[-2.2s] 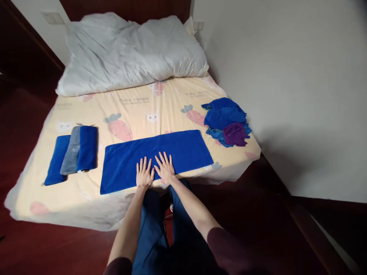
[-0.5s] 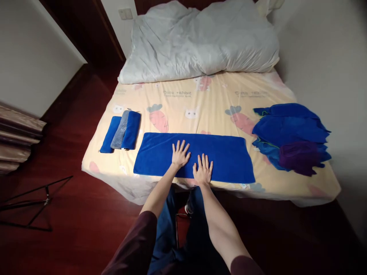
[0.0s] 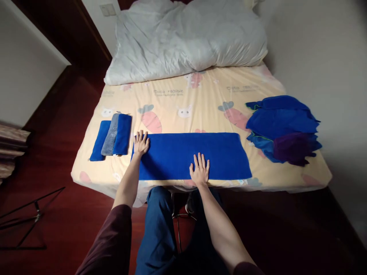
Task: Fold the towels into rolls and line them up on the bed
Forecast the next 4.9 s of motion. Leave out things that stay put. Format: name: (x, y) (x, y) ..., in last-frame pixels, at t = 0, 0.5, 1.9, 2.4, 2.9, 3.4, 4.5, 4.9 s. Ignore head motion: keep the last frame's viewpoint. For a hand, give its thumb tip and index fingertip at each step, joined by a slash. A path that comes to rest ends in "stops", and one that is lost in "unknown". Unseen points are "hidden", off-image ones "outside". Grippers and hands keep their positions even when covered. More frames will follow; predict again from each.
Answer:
left hand: (150, 140)/(148, 133) (157, 162)/(155, 152) (156, 162)/(155, 152) (159, 169)/(155, 159) (174, 216)/(168, 199) (173, 214)/(166, 198) (182, 145)/(185, 144) (187, 134)/(187, 131)
right hand: (193, 164)/(195, 154) (192, 163)/(195, 153) (235, 164)/(241, 155) (232, 169)/(239, 160) (196, 213)/(202, 199) (185, 198)/(184, 188) (188, 177)/(184, 174) (190, 178)/(186, 174)

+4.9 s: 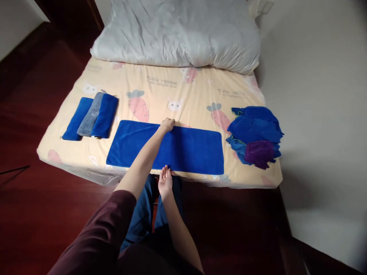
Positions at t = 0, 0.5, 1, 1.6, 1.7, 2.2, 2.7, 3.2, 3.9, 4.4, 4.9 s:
blue towel: (167, 147) (167, 147) (168, 148) (170, 154) (173, 159) (210, 158) (199, 231) (180, 222) (173, 125) (167, 148) (167, 154)
left hand: (173, 127)/(174, 124) (174, 125)/(174, 123) (173, 122)/(174, 121) (174, 106)/(170, 107) (173, 99)/(164, 102) (136, 68)/(137, 59) (88, 172)/(99, 139) (116, 156)/(119, 146) (133, 135)/(134, 129) (141, 163)/(139, 156) (137, 176)/(137, 170)
right hand: (169, 169)/(166, 165) (170, 169)/(167, 167) (169, 172)/(166, 170) (197, 181)/(192, 177) (216, 176)/(208, 170) (363, 140)/(318, 125) (351, 205)/(316, 173) (267, 169)/(260, 157) (210, 143)/(211, 139) (188, 169)/(193, 167) (189, 179)/(195, 177)

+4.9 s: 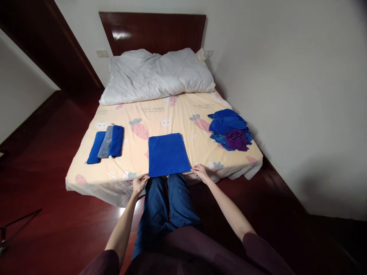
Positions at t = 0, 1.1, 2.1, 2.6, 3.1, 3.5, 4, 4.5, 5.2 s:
left hand: (150, 177)/(149, 175) (151, 139)/(151, 138) (151, 138)/(149, 138) (162, 139)/(160, 134) (164, 144)/(162, 138) (161, 152)/(160, 146) (165, 165)/(165, 156) (154, 181)/(149, 172) (150, 178)/(152, 172)
right hand: (190, 170)/(195, 168) (179, 137)/(180, 136) (177, 137)/(179, 137) (166, 139)/(166, 134) (167, 142)/(168, 136) (168, 151)/(169, 144) (168, 164)/(168, 155) (177, 176)/(180, 167) (189, 173)/(187, 167)

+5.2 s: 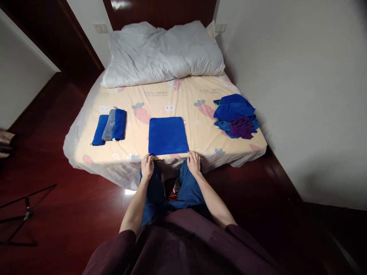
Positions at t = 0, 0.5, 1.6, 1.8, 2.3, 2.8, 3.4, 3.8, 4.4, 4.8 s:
right hand: (189, 157)/(187, 152) (185, 153)/(185, 146) (189, 157)/(185, 152) (190, 157)/(185, 150) (189, 150)/(189, 149) (189, 149)/(189, 149) (192, 150)/(190, 147) (187, 155)/(185, 147) (190, 153)/(185, 147) (189, 150)/(187, 147)

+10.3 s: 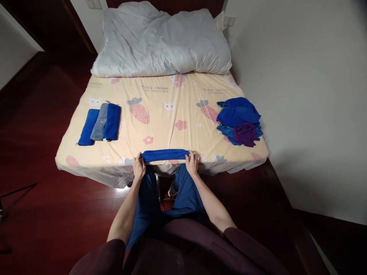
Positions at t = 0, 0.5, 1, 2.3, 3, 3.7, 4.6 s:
blue towel: (165, 155) (165, 157) (164, 158) (159, 154) (91, 134) (90, 133) (85, 131)
left hand: (142, 158)/(142, 153) (142, 157)/(142, 151) (150, 162)/(152, 154) (141, 148)/(142, 150) (72, 126)/(74, 120) (76, 125)/(76, 120) (75, 127)/(54, 115)
right hand: (186, 155)/(188, 151) (186, 155)/(186, 152) (182, 160)/(180, 153) (178, 160)/(176, 156) (110, 153)/(111, 146) (98, 148)/(104, 144) (98, 146)/(106, 133)

